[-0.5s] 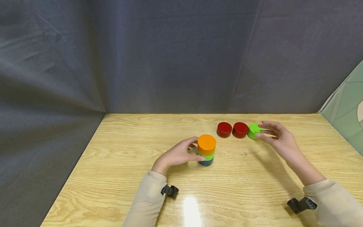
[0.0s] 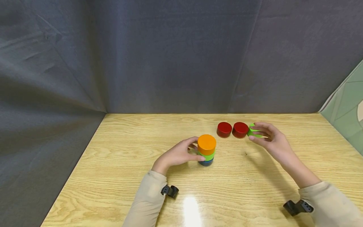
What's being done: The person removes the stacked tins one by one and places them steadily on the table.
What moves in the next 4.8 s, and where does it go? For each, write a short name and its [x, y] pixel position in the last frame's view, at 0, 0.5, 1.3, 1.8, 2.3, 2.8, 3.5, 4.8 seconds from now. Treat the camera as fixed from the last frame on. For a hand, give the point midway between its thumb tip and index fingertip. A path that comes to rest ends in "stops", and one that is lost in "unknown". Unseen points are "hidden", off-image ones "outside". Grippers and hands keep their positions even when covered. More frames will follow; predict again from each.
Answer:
orange round tin: [207, 144] [207, 144] [207, 144] [207, 144] [207, 144] [207, 143] [208, 144] [221, 141]
right hand: [255, 131] [248, 133] [230, 139] [221, 141] [215, 142] [213, 143] [213, 143] [226, 141]

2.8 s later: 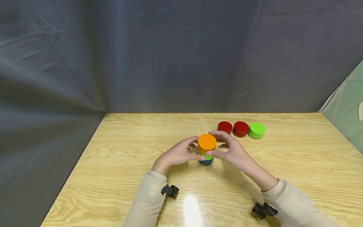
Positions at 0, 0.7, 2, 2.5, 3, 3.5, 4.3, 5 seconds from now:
orange round tin: [207, 143] [208, 143] [221, 141] [227, 140] [232, 139] [239, 138] [249, 139] [260, 138]
right hand: [213, 142] [214, 143] [226, 140] [232, 140] [238, 138] [244, 137] [255, 138] [265, 138]

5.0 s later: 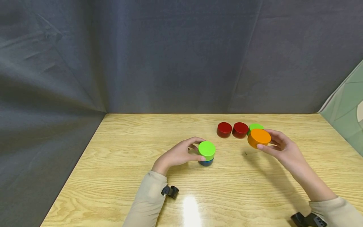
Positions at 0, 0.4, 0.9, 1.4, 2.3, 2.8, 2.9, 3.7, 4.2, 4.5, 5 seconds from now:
orange round tin: [259, 139] [264, 138] [272, 136] [278, 133] [280, 131] [279, 131] [279, 131] [276, 132] [274, 133] stops
right hand: [264, 138] [270, 138] [276, 136] [282, 133] [284, 131] [282, 129] [283, 130] [282, 131] [280, 132] stops

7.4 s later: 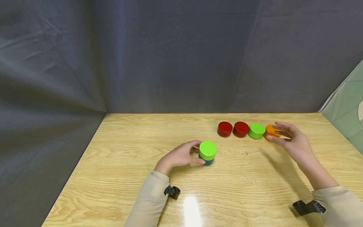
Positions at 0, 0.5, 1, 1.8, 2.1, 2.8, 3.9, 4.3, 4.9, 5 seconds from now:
right hand: [274, 130] [270, 132] [263, 134] [249, 138] [243, 140] [230, 142] [216, 147] [213, 148] stops

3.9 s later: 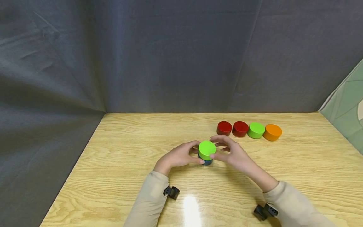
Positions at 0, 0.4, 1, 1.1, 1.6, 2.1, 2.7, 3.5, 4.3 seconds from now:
lime green round tin: [207, 150] [207, 150] [207, 150] [207, 150] [209, 149] [215, 147] [225, 146] [233, 143] [244, 145]
right hand: [215, 147] [212, 148] [211, 149] [211, 149] [213, 147] [219, 145] [229, 144] [237, 142] [249, 142]

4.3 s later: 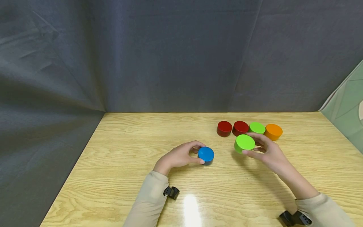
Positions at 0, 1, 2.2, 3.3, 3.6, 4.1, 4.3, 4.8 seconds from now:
lime green round tin: [244, 144] [263, 144] [282, 140] [292, 139] [293, 138] stops
right hand: [249, 142] [268, 143] [285, 137] [296, 135] [297, 134] [298, 133] stops

